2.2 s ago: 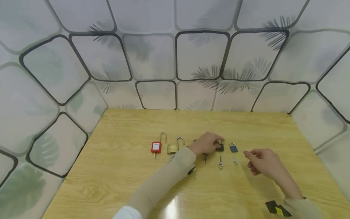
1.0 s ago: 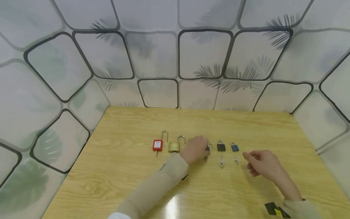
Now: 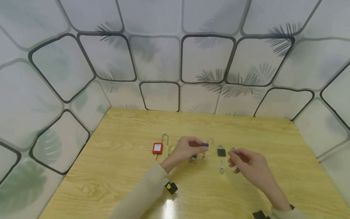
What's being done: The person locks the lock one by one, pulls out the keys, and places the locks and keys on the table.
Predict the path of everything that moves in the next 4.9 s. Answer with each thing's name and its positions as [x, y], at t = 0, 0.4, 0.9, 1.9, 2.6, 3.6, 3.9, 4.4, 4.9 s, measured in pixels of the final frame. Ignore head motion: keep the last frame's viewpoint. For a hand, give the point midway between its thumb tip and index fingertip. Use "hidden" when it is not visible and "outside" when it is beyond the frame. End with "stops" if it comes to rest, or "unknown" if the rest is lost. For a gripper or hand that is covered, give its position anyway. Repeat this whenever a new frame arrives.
small blue padlock: [205, 145] [204, 146] [206, 149] [209, 153] [209, 152] [208, 152] [208, 151] [205, 146] [205, 147]
small keys on a ring: [203, 155] [204, 154] [206, 160] [208, 164] [208, 161] [207, 164] [207, 163] [206, 156] [205, 159]
left hand: [206, 148] [204, 149] [206, 152] [209, 155] [208, 154] [209, 155] [207, 153] [204, 147] [204, 148]
right hand: [228, 154] [216, 145] [216, 144] [212, 146] [210, 149] [210, 151] [209, 149] [207, 156] [205, 157]

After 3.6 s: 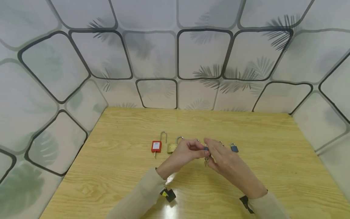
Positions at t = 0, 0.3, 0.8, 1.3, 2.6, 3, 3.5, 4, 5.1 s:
small blue padlock: [207, 149] [206, 148] [203, 143] [204, 144] [202, 141] [201, 144] [201, 145] [202, 147] [207, 148]
small keys on a ring: [206, 161] [206, 160] [204, 153] [204, 156] [208, 163] [209, 166] stops
left hand: [207, 153] [206, 150] [203, 145] [203, 145] [201, 141] [201, 144] [201, 143] [204, 144] [210, 147]
right hand: [209, 149] [208, 146] [206, 154] [204, 154] [208, 163] [210, 167] [209, 169] [213, 170] [220, 165]

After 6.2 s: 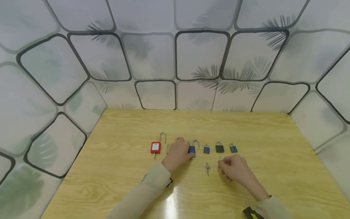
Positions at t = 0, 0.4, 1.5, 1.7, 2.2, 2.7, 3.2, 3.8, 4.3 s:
large blue padlock: [192, 150] [192, 149] [197, 144] [200, 146] [204, 150] stops
silver key with ring: hidden [192, 158] [197, 152] [199, 154] [202, 158] stops
left hand: [191, 153] [193, 152] [198, 143] [200, 146] [202, 151] stops
right hand: [219, 166] [220, 166] [217, 149] [217, 143] [216, 140] [212, 139] [209, 140] [209, 144] [206, 147]

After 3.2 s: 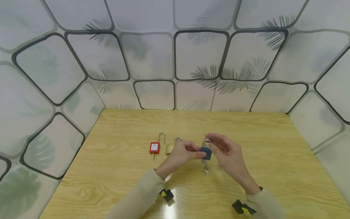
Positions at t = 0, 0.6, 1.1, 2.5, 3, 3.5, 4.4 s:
large blue padlock: [206, 153] [205, 152] [204, 152] [204, 156] [203, 154] [201, 151] [198, 148]
left hand: [203, 153] [202, 153] [202, 152] [202, 154] [202, 153] [201, 151] [197, 147]
right hand: [209, 140] [209, 145] [206, 147] [204, 152] [204, 151] [205, 149] [199, 159]

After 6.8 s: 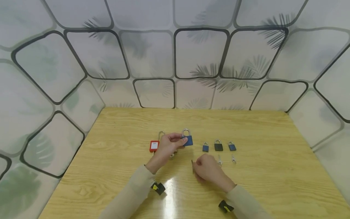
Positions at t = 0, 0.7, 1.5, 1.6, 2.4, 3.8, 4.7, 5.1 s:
large blue padlock: [187, 140] [188, 141] [191, 145] [192, 145] stops
brass padlock with key: [168, 146] [168, 146] [168, 146] [168, 146] [168, 146] [173, 147] stops
left hand: [186, 138] [187, 139] [190, 142] [190, 141] [193, 142] [173, 150] [175, 151] [174, 147]
right hand: [195, 169] [195, 169] [207, 164] [209, 162] [217, 160] [216, 162] stops

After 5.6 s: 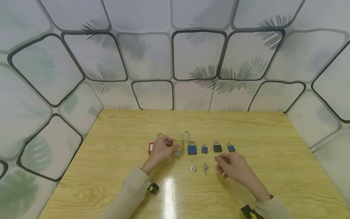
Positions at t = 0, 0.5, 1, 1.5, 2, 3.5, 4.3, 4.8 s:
brass padlock with key: [178, 145] [185, 146] [189, 149] [193, 153] [198, 159] stops
left hand: [177, 144] [183, 146] [187, 150] [191, 153] [196, 158] stops
right hand: [215, 160] [212, 149] [209, 145] [208, 144] [204, 142] [200, 151] [197, 154] [197, 156]

